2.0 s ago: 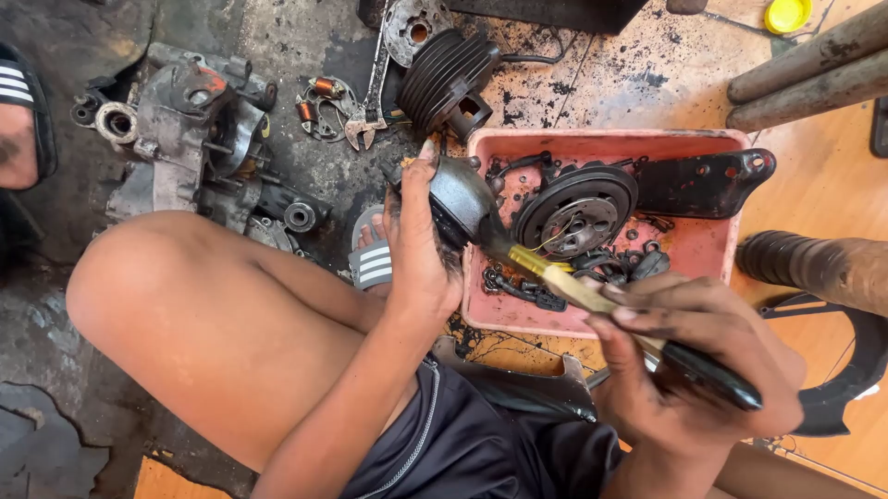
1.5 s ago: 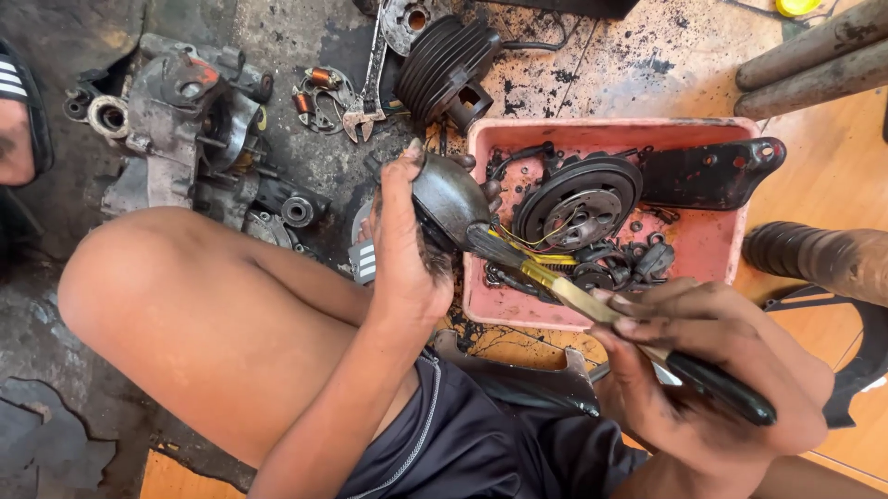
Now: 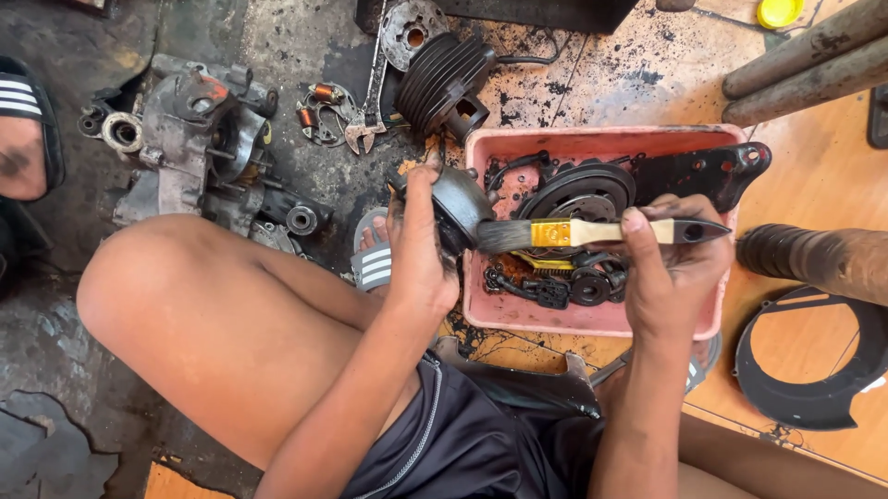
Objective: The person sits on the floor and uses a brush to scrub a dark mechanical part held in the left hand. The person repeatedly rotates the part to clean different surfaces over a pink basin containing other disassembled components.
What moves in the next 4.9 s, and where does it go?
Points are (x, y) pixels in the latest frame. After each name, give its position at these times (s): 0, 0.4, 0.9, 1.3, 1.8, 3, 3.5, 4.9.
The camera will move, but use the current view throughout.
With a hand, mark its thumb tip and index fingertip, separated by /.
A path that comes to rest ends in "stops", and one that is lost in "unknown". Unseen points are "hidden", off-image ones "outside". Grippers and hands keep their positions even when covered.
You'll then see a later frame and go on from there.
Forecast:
paintbrush with gold ferrule and black-tipped handle: (604, 233) (607, 228) (602, 227) (593, 225) (608, 232) (619, 235) (615, 230) (684, 230)
dark domed metal engine part: (457, 208) (460, 207) (456, 208) (456, 209) (454, 209) (463, 204) (467, 207) (517, 252)
left hand: (434, 167)/(440, 181) (442, 170)/(400, 194) (443, 172)/(398, 200) (446, 171)/(403, 187) (434, 170)/(426, 184) (443, 149)/(442, 149) (455, 163)/(458, 145) (546, 317)/(530, 212)
right hand: (633, 215)/(660, 222) (637, 207)/(660, 222) (635, 203)/(660, 214) (625, 203)/(649, 213) (635, 215)/(666, 227) (655, 220)/(688, 230) (648, 214)/(679, 223) (740, 224)/(780, 235)

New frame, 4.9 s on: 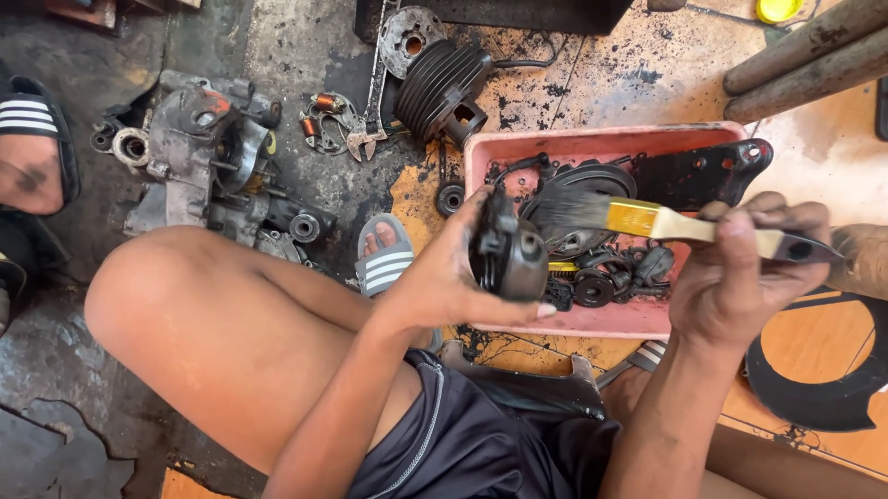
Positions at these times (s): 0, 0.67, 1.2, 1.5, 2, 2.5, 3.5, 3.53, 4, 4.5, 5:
paintbrush with gold ferrule and black-tipped handle: (680, 226) (720, 289) (709, 297) (698, 296) (694, 284) (660, 252) (652, 248) (654, 247) (621, 257) (683, 248) (634, 263)
dark domed metal engine part: (509, 252) (518, 288) (511, 272) (508, 265) (511, 265) (518, 277) (512, 260) (511, 259) (515, 272) (519, 272) (514, 281)
left hand: (538, 316)/(522, 212) (541, 365)/(555, 236) (544, 337)/(536, 195) (541, 322)/(531, 181) (546, 311)/(530, 185) (557, 302)/(553, 195) (487, 285)/(532, 176) (488, 283)/(532, 175) (558, 297)/(556, 183) (559, 304)/(549, 185) (528, 309)/(560, 202)
right hand: (736, 219)/(777, 229) (776, 272)/(816, 273) (759, 305)/(806, 312) (733, 298)/(784, 299) (738, 275)/(782, 271) (689, 234)/(724, 233) (693, 228)/(724, 234) (694, 228)/(726, 233) (679, 251)/(694, 240) (735, 260)/(764, 252) (681, 272)/(703, 256)

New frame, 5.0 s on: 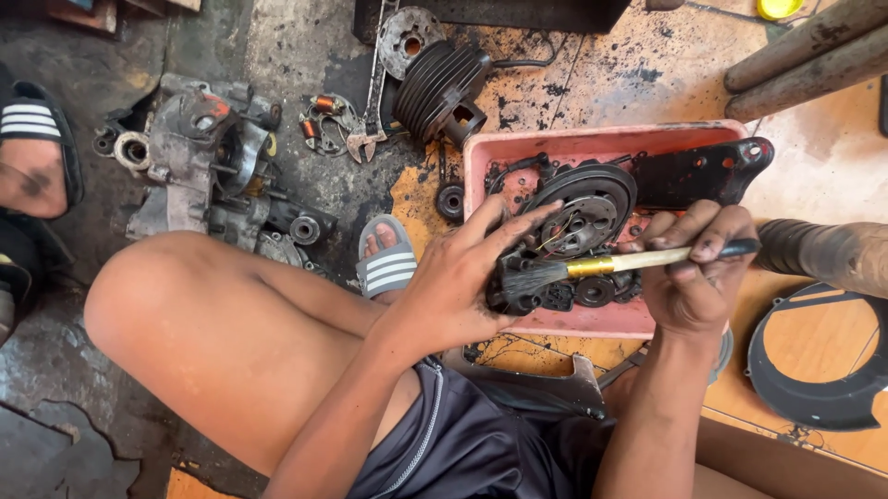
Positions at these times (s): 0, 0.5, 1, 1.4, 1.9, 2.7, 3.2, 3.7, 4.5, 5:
paintbrush with gold ferrule and black-tipped handle: (631, 262) (659, 273) (652, 264) (667, 277) (667, 254) (631, 227) (627, 221) (629, 231) (676, 230) (692, 241)
dark domed metal engine part: (511, 281) (517, 283) (509, 284) (523, 282) (524, 274) (521, 258) (519, 236) (521, 239) (527, 251) (540, 256)
left hand: (525, 309)/(555, 202) (539, 307)/(559, 193) (507, 301)/(555, 191) (511, 286)/(556, 194) (504, 288)/(552, 188) (549, 299)/(531, 169) (596, 277)/(545, 226) (596, 283)/(553, 222) (570, 304)/(558, 248) (564, 317)/(526, 211)
right hand: (678, 271)/(700, 255) (721, 282)/(743, 264) (696, 255)/(732, 253) (698, 263)/(732, 258) (716, 236)/(743, 231) (671, 214)/(688, 212) (672, 197)/(685, 199) (659, 205)/(677, 206) (707, 213)/(743, 219) (728, 228)/(756, 221)

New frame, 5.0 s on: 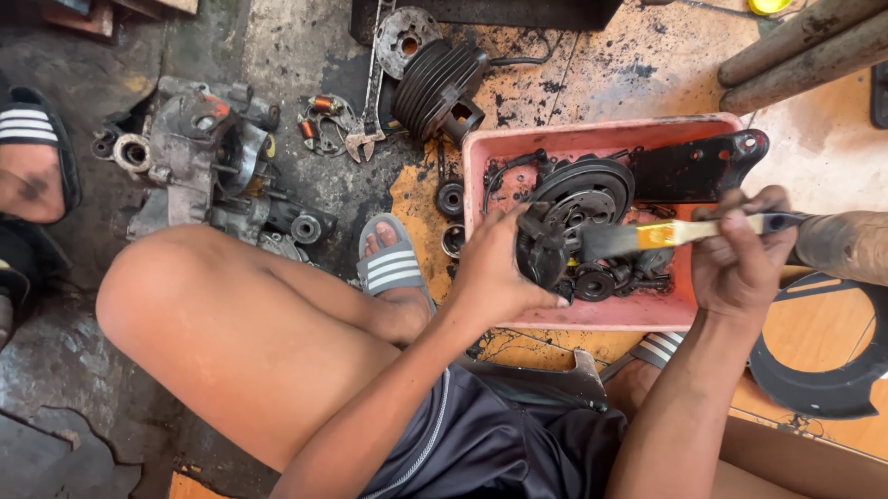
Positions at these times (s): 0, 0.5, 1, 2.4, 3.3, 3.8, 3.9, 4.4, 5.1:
paintbrush with gold ferrule and black-tipped handle: (690, 231) (603, 217) (603, 211) (610, 214) (604, 221) (598, 215) (613, 212) (606, 211) (625, 240)
dark domed metal engine part: (541, 249) (486, 226) (485, 219) (493, 238) (492, 230) (487, 234) (491, 234) (495, 237) (511, 254)
left hand: (566, 309)/(526, 206) (454, 260)/(474, 200) (447, 251)/(473, 205) (472, 282)/(474, 240) (476, 274)/(471, 217) (481, 281)/(467, 218) (482, 282)/(468, 222) (489, 283)/(471, 227) (506, 292)/(487, 239)
right hand: (725, 218)/(752, 211) (630, 197)/(662, 197) (626, 197)/(659, 200) (629, 195)/(659, 200) (616, 200)/(654, 213) (621, 199)/(653, 207) (639, 195)/(668, 204) (642, 195)/(663, 202) (650, 217)/(682, 217)

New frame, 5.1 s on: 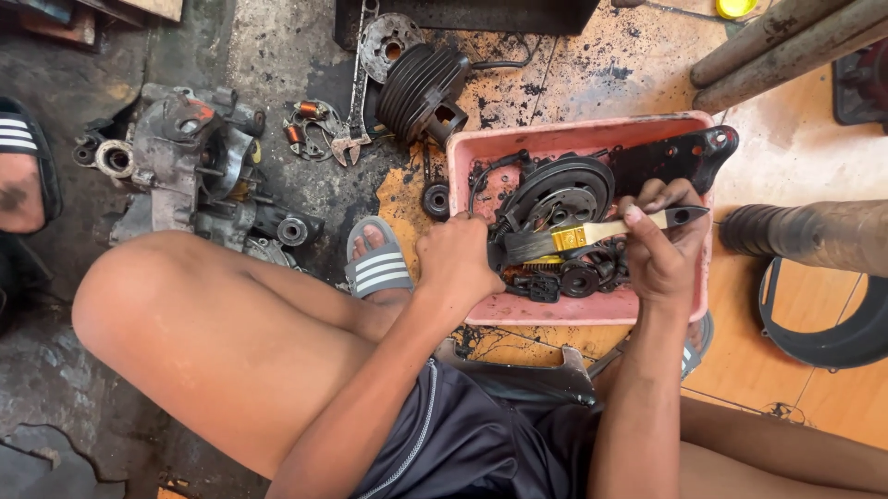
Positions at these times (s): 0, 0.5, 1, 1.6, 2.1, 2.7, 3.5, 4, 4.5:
paintbrush with gold ferrule and black-tipped handle: (605, 231) (645, 244) (630, 228) (643, 213) (648, 215) (637, 223) (644, 220) (604, 239) (624, 237)
dark domed metal engine part: (497, 249) (513, 274) (502, 262) (508, 243) (507, 233) (492, 230) (481, 220) (470, 213) (470, 208)
left hand: (493, 286)/(473, 235) (518, 315)/(491, 266) (509, 313)/(478, 242) (520, 300)/(483, 240) (551, 257)/(556, 233) (478, 185)/(507, 203) (456, 181)/(507, 197) (433, 181)/(476, 192) (431, 178)/(477, 183)
right hand: (628, 207)/(659, 207) (662, 225)/(697, 230) (668, 210)/(692, 214) (682, 194)/(706, 207) (703, 198)/(719, 212) (692, 204)/(716, 215) (698, 210)/(748, 206) (635, 234)/(683, 232) (658, 225)/(703, 229)

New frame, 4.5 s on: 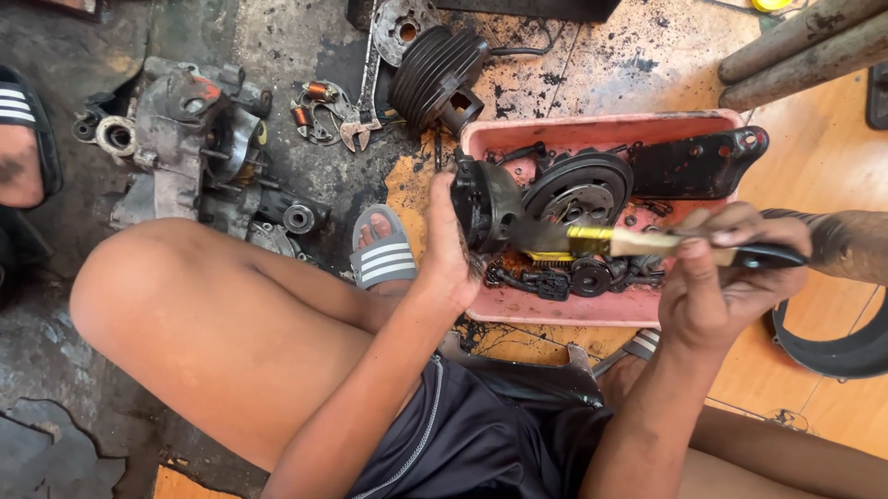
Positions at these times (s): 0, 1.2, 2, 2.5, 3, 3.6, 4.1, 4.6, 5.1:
paintbrush with gold ferrule and black-tipped handle: (652, 245) (654, 222) (705, 226) (665, 212) (646, 220) (655, 209) (641, 234) (645, 235) (659, 235)
dark domed metal engine part: (487, 207) (512, 195) (512, 194) (508, 201) (502, 203) (513, 222) (510, 222) (520, 216) (509, 214)
left hand: (448, 173)/(495, 180) (516, 171)/(517, 184) (516, 169)/(505, 166) (492, 164)/(503, 188) (494, 162)/(480, 215) (527, 179)/(513, 222) (524, 177)/(523, 189) (519, 169)/(474, 220) (514, 168)/(469, 219)
right hand: (690, 235)/(739, 242) (701, 211)/(742, 226) (760, 208)/(791, 232) (715, 206)/(758, 223) (677, 207)/(716, 218) (702, 194)/(722, 211) (672, 209)/(703, 221) (686, 209)/(716, 220) (706, 217)/(743, 227)

